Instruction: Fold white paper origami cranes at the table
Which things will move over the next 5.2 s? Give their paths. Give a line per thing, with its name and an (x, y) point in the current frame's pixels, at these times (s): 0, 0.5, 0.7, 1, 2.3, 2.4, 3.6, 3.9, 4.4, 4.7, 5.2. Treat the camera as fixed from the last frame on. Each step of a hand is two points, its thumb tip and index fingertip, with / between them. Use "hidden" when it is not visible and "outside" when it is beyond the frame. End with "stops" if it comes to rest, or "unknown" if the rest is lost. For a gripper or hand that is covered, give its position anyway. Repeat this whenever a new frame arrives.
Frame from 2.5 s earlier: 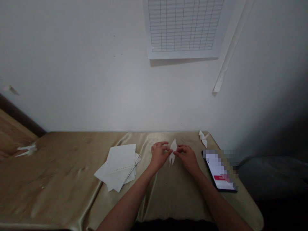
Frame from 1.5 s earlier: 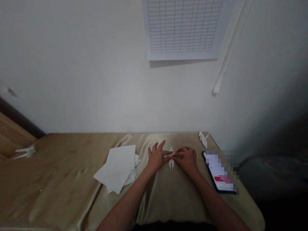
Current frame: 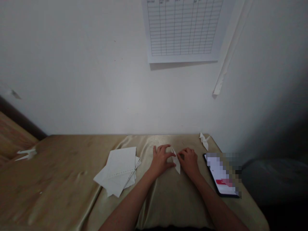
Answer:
left hand: (174, 166)/(175, 158) (174, 163)/(174, 157) (174, 164)/(173, 154) (174, 160)/(172, 156) (169, 157)/(170, 155) (169, 157)/(170, 155) (170, 157)/(166, 154) (169, 155)/(163, 149) (167, 153)/(161, 147) (166, 152)/(160, 146) (165, 152)/(160, 147)
right hand: (178, 154)/(178, 156) (177, 156)/(177, 156) (177, 157)/(178, 156) (176, 157)/(178, 156) (177, 158)/(173, 158) (176, 158)/(172, 158) (177, 158)/(173, 158) (178, 158)/(174, 154) stops

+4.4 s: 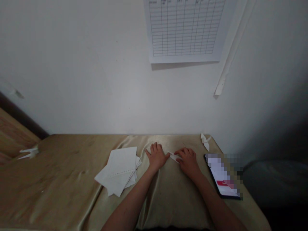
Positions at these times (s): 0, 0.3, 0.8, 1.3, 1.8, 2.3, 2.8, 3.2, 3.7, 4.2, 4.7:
left hand: (168, 153)/(161, 147) (166, 152)/(161, 146) (165, 152)/(161, 147) (169, 152)/(161, 146) (165, 151)/(161, 146) (172, 157)/(173, 157) (173, 157)/(173, 156) (172, 157)/(173, 154) (172, 155)/(170, 150) (174, 159)/(174, 151) (176, 161)/(176, 155)
right hand: (179, 159)/(175, 154) (179, 159)/(175, 154) (179, 159)/(175, 154) (179, 159)/(176, 154) (178, 159)/(176, 156) (179, 157)/(176, 156) (180, 158)/(177, 154) (178, 157)/(176, 156) (178, 158)/(177, 157) (179, 159)/(177, 157) (180, 159)/(180, 159)

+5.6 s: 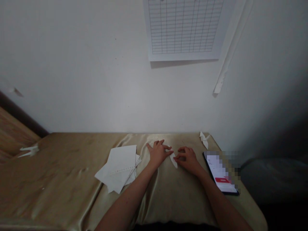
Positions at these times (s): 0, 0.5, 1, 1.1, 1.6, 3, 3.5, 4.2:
left hand: (173, 150)/(171, 148) (174, 157)/(171, 148) (179, 168)/(171, 147) (179, 169)/(171, 147) (173, 158)/(174, 152) (177, 174)/(174, 151) unknown
right hand: (177, 160)/(175, 159) (179, 153)/(180, 155) (179, 153)/(180, 155) (180, 153)/(180, 155) (178, 156)/(176, 156) stops

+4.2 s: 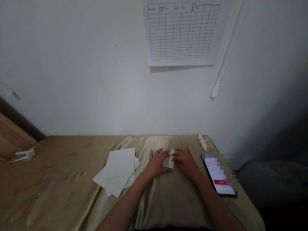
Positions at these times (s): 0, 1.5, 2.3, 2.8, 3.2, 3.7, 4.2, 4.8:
left hand: (172, 173)/(172, 155) (170, 159)/(171, 158) stops

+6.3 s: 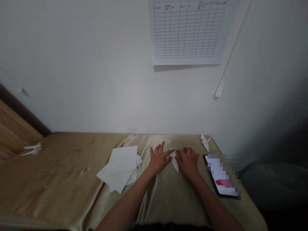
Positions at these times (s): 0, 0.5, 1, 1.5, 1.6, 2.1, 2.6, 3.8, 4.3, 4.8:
partly folded white paper crane: (175, 161) (174, 158) (174, 158) (182, 154) (181, 154) (175, 156) (175, 162) stops
left hand: (171, 158)/(173, 149) (170, 158)/(170, 152) (169, 158)/(169, 153) (169, 156)/(169, 147) (168, 156)/(169, 148) (169, 155)/(169, 152) (172, 161)/(170, 154) (172, 161)/(172, 158) (171, 166)/(172, 159) (172, 165)/(172, 161)
right hand: (177, 157)/(178, 151) (177, 156)/(178, 154) (176, 157)/(176, 156) (181, 153)/(181, 154) (181, 154)/(181, 155) (177, 157)/(176, 158) stops

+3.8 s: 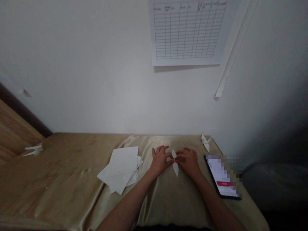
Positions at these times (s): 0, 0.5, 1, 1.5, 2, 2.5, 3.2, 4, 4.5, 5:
partly folded white paper crane: (175, 163) (175, 163) (175, 161) (174, 157) stops
left hand: (173, 162)/(173, 159) (171, 166)/(173, 160) (173, 165)/(173, 161) (173, 163)/(173, 161) (172, 160)/(172, 159) (172, 160)/(172, 159) (172, 160)/(171, 156) (173, 160)/(173, 159) (173, 160)/(173, 156) (173, 160)/(173, 151)
right hand: (176, 160)/(175, 159) (180, 162)/(175, 161) (180, 160)/(176, 161) (180, 161)/(176, 161) (177, 159)/(176, 160) (177, 159)/(176, 160) (178, 159)/(177, 155) (177, 158)/(175, 157) (177, 159)/(174, 157) (177, 160)/(174, 153)

